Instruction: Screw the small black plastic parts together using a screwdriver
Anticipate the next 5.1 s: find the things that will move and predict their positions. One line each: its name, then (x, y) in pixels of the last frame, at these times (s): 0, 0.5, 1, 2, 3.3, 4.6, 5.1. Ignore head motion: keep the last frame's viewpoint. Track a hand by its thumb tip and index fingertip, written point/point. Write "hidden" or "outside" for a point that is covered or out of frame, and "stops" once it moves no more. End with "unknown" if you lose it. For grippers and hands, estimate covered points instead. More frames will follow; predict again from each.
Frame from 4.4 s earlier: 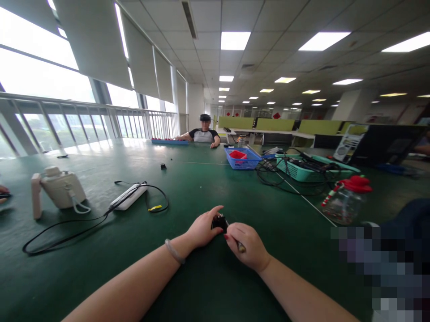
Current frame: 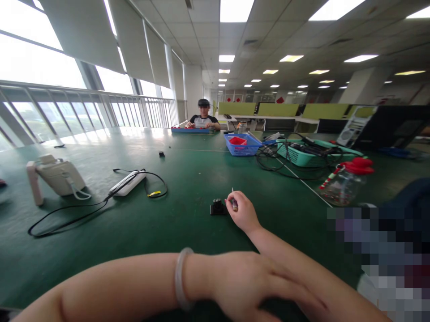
small silver screwdriver: (234, 200) (247, 191) (235, 219) (242, 204) (233, 216) (240, 207) (244, 195)
left hand: outside/(336, 301) (217, 209)/(215, 191) (218, 212)/(218, 201) (218, 216)/(220, 201) (219, 216)/(222, 202) (216, 204)/(220, 193) (210, 203)/(211, 201)
right hand: (229, 200)/(228, 203) (257, 183)/(247, 193) (225, 216)/(228, 223) (236, 195)/(237, 207) (224, 210)/(227, 221) (233, 201)/(233, 209) (240, 194)/(238, 193)

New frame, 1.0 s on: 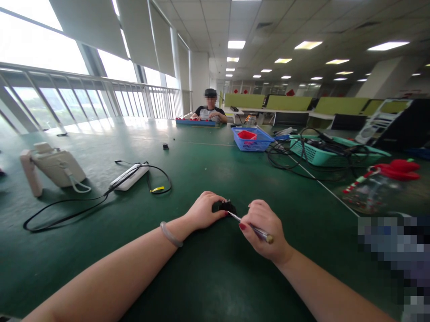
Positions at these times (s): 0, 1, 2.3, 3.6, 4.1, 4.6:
small silver screwdriver: (251, 227) (258, 208) (247, 222) (256, 212) (258, 197) (255, 201)
left hand: (227, 214)/(227, 202) (228, 218)/(230, 202) (229, 219)/(232, 202) (226, 206)/(231, 194) (219, 203)/(219, 201) (231, 217)/(230, 209)
right hand: (239, 224)/(242, 231) (252, 198)/(251, 211) (237, 215)/(240, 228) (248, 206)/(247, 214) (254, 196)/(251, 194) (252, 197)/(247, 198)

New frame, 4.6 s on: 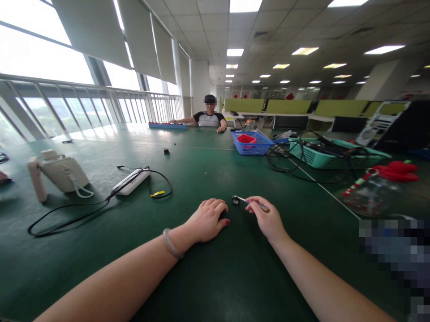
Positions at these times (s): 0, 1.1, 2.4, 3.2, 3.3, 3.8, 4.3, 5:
black plastic housing: (221, 215) (206, 220) (138, 212) (138, 212) (138, 212) hidden hidden hidden
black plastic housing: hidden hidden hidden hidden (122, 208) (138, 207) (139, 209) (231, 208)
left hand: (229, 221)/(228, 213) (208, 224)/(212, 222) (134, 207)/(142, 203) (129, 204)/(128, 198) (129, 208)/(128, 200) (140, 210)/(141, 196) (144, 212)/(146, 202) (231, 211)/(236, 203)
right hand: (250, 200)/(246, 202) (264, 192)/(259, 204) (257, 194)/(252, 204) (257, 194)/(251, 205) (256, 194)/(251, 205) (256, 194)/(251, 206) (256, 194)/(251, 204) (247, 203)/(245, 196)

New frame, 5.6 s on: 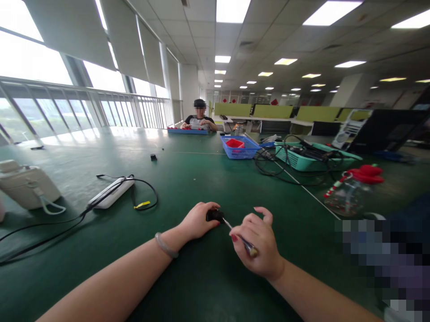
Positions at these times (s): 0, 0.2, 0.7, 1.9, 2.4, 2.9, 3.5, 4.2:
small silver screwdriver: (241, 238) (235, 239) (227, 246) (239, 222) (244, 220) (243, 223) (238, 232) (235, 235)
right hand: (235, 234)/(234, 239) (229, 236)/(230, 241) (224, 245)/(223, 249) (231, 221)/(231, 224) (235, 214)/(235, 225) (235, 216)/(234, 225) (231, 225)/(233, 234) (227, 230)/(228, 237)

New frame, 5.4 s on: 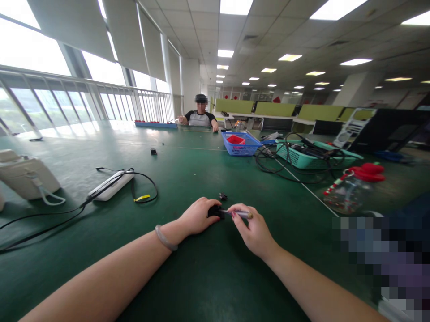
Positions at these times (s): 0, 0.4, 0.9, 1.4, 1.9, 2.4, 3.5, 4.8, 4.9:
small silver screwdriver: (236, 214) (235, 213) (248, 200) (242, 201) (239, 203) (244, 200) stops
black plastic housing: (216, 212) (217, 210) (215, 212) (216, 213) (209, 205) (212, 211) (105, 215) stops
small black plastic insert: (222, 197) (222, 197) (222, 197) (222, 197) (222, 197) (220, 209) hidden hidden hidden
left hand: (219, 218)/(221, 205) (220, 216)/(224, 204) (208, 204)/(212, 201) (222, 217)/(224, 203) (215, 208)/(213, 192) (220, 214)/(223, 203) (107, 201)/(106, 191) (106, 209)/(107, 211) (100, 210)/(105, 205)
right hand: (234, 213)/(228, 214) (232, 211)/(227, 213) (247, 199)/(243, 199) (241, 202)/(237, 198) (238, 204)/(234, 201) (246, 199)/(241, 199) stops

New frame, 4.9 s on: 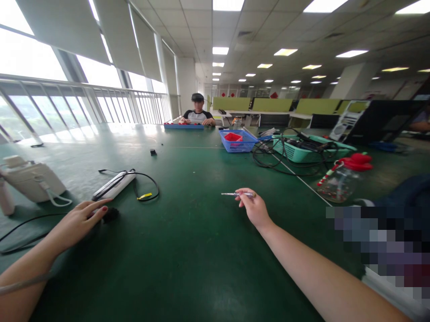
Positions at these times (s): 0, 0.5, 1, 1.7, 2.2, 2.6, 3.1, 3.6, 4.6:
small silver screwdriver: (239, 194) (238, 194) (238, 195) (236, 196) (240, 194) (243, 217) (239, 221) (239, 221) (246, 200)
black plastic housing: hidden (86, 216) (111, 210) (157, 215) (225, 204) (219, 205) stops
left hand: (106, 208)/(109, 204) (94, 215)/(99, 205) (117, 211)/(124, 199) (155, 220)/(162, 205) (226, 210)/(231, 193) (223, 212)/(225, 199) (223, 212)/(226, 202) (222, 211)/(226, 198) (223, 212)/(226, 197)
right hand: (240, 193)/(236, 193) (240, 192)/(236, 194) (239, 193)/(235, 194) (237, 196)/(232, 195) (235, 196)/(233, 193) (236, 212)/(237, 220) (232, 217)/(233, 224) (230, 217)/(231, 223) (238, 194)/(240, 201)

